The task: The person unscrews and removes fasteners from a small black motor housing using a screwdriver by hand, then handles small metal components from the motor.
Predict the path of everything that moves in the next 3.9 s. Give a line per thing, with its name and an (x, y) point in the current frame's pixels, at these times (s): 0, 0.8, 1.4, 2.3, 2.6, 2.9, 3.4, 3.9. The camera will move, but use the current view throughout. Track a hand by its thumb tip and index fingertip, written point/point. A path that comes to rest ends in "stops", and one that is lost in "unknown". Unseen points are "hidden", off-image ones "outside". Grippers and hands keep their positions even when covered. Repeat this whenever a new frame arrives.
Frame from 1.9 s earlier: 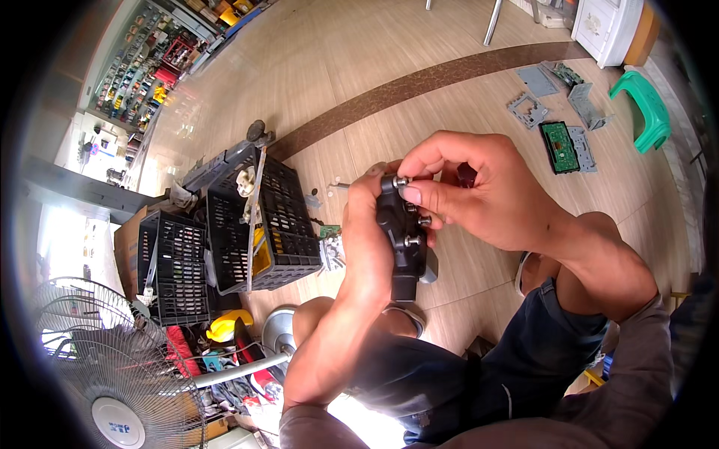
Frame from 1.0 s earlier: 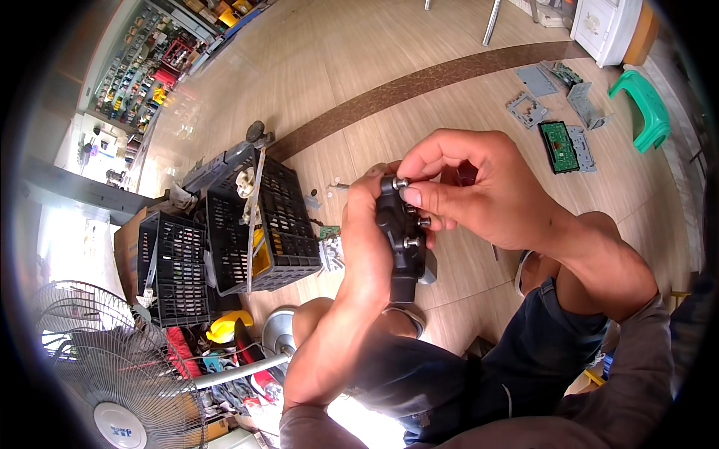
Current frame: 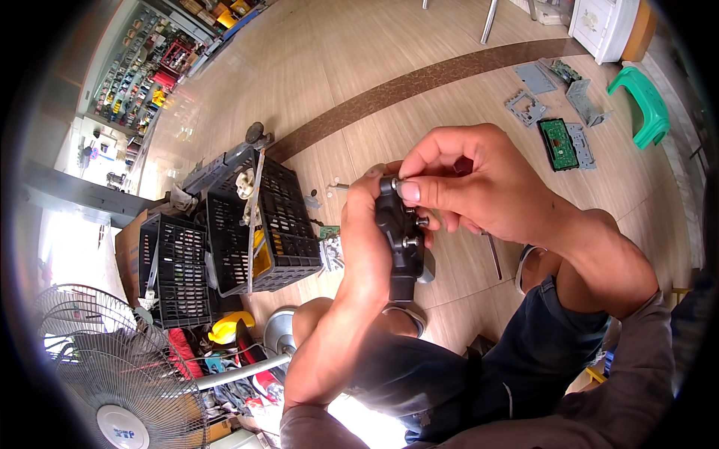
red-handled screwdriver: (464, 169) (458, 172) (465, 171) (465, 177) (464, 177) (465, 180) stops
right hand: (409, 188)/(412, 193) (403, 169)/(408, 187) (409, 187)/(411, 191) (414, 188)/(403, 173) (417, 190)/(404, 176) (417, 188)/(406, 177) (414, 191)/(410, 185) (413, 186)/(412, 186)

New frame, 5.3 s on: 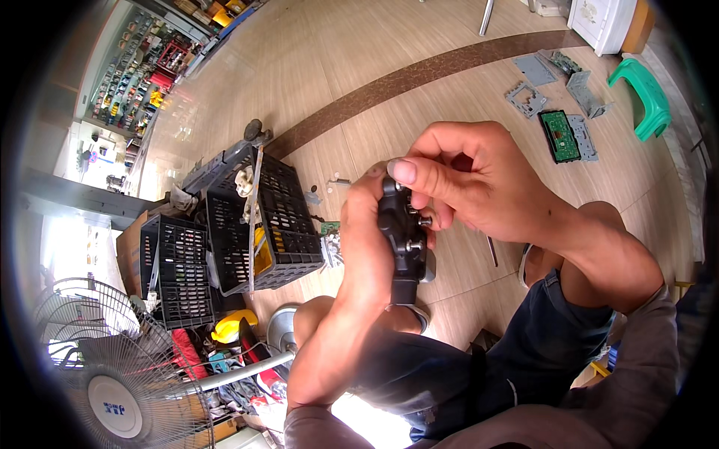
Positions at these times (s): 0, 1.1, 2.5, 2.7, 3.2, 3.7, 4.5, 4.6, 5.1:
small black motor with grey connector: (406, 240) (402, 236) (385, 232) (385, 233) (379, 220) (388, 236) (413, 271) (413, 266) (403, 248)
red-handled screwdriver: (462, 165) (466, 170) (457, 195) (454, 201) (445, 190) (470, 160) (487, 154) (475, 165) (463, 149)
left hand: (367, 167)/(414, 190) (364, 165)/(415, 177) (338, 168)/(397, 154) (339, 171)/(396, 159) (336, 162)/(393, 153) (339, 172)/(395, 163) (378, 223)/(416, 216) (381, 221)/(420, 214) (361, 209)/(400, 188)
right hand: (400, 164)/(415, 186) (409, 166)/(424, 188) (426, 216)/(428, 214) (425, 220)/(427, 215) (411, 215)/(418, 211) (438, 123)/(407, 70) (549, 59)/(507, 56) (562, 81)/(510, 64) (551, 68)/(496, 49)

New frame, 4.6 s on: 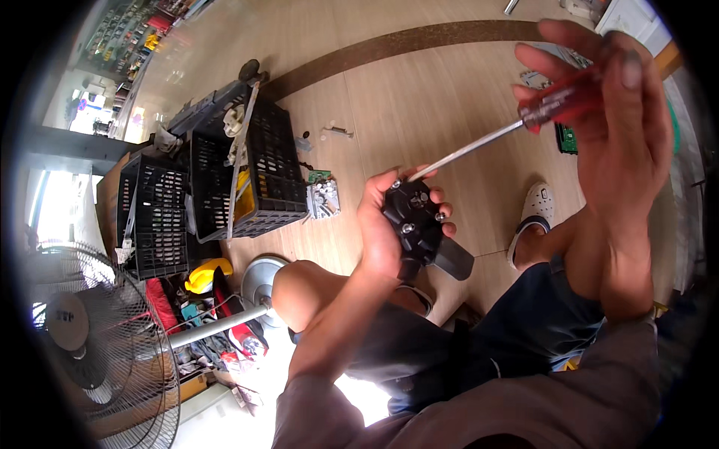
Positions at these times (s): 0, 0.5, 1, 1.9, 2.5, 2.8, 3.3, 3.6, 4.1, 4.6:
small black motor with grey connector: (417, 227) (414, 204) (409, 214) (412, 215) (415, 214) (416, 215) (416, 212) stops
red-handled screwdriver: (524, 121) (507, 103) (500, 115) (508, 115) (511, 113) (505, 120) (504, 112) (490, 104) (496, 116) (502, 123)
left hand: (388, 171)/(431, 170) (370, 152)/(419, 135) (363, 162)/(415, 148) (367, 159)/(421, 147) (374, 158)/(420, 148) (373, 159)/(423, 151) (374, 158)/(421, 154) (369, 158)/(409, 156) (373, 157)/(414, 157) (379, 156)/(417, 158)
right hand: (631, 66)/(580, 32) (618, 51)/(563, 15) (625, 65)/(571, 23) (635, 71)/(582, 27) (640, 73)/(581, 25) (641, 83)/(571, 37) (578, 66)/(563, 22) (539, 45)/(555, 22) (541, 73)/(550, 33) (550, 132)/(547, 66)

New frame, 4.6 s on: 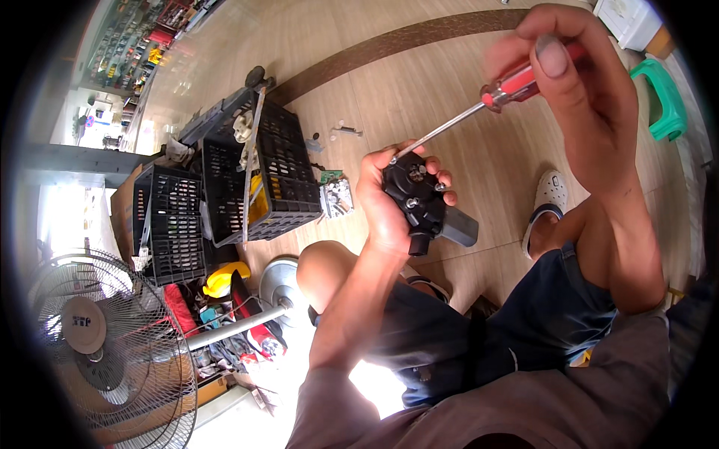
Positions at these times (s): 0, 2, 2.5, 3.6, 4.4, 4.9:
red-handled screwdriver: (486, 102) (471, 103) (480, 100) (483, 98) stops
right hand: (534, 106)/(524, 43) (509, 59)/(511, 10) (549, 110)/(529, 48) (538, 90)/(511, 30) (526, 95)/(503, 38) (473, 4)/outside

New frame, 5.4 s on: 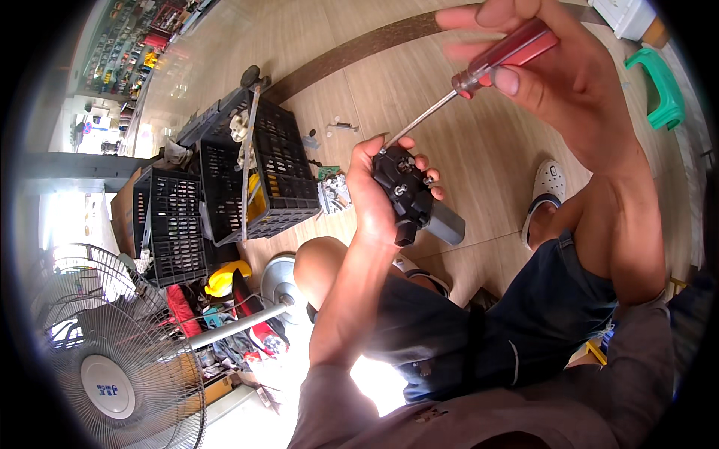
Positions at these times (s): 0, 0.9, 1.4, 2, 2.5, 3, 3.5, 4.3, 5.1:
red-handled screwdriver: (463, 88) (466, 89) (467, 94) (470, 95) (470, 96) (477, 102) (472, 94) (469, 86) (483, 82)
right hand: (491, 60)/(494, 18) (494, 53)/(493, 27) (492, 39)/(507, 47) (501, 52)/(500, 46) (520, 25)/(497, 14) (502, 46)/(488, 32) (509, 27)/(490, 21) (500, 23)/(485, 8) (525, 24)/(502, 5)

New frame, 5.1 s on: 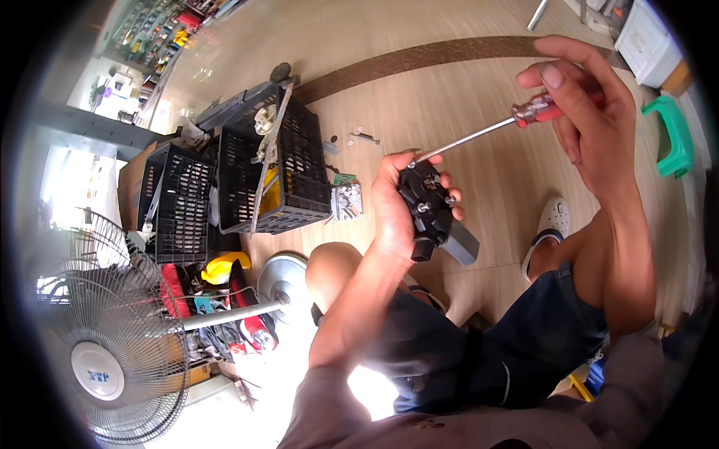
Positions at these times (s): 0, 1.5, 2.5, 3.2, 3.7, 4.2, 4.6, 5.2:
small black motor with grey connector: (429, 208) (362, 196) (353, 203) (350, 205) (354, 204) (358, 209) (358, 208) hidden
red-handled screwdriver: (512, 118) (501, 118) (478, 149) (473, 153) (483, 145) (480, 130) (481, 138) (476, 131)
left hand: (403, 151)/(439, 157) (308, 151)/(354, 137) (300, 162)/(350, 144) (299, 164)/(348, 144) (301, 161)/(346, 147) (309, 163)/(352, 151) (307, 166)/(357, 150) unknown
right hand: (556, 72)/(538, 50) (576, 84)/(546, 42) (555, 131)/(550, 101) (553, 131)/(546, 101) (560, 120)/(549, 88) (523, 81)/(516, 37) (511, 104)/(511, 50) (519, 97)/(506, 30)

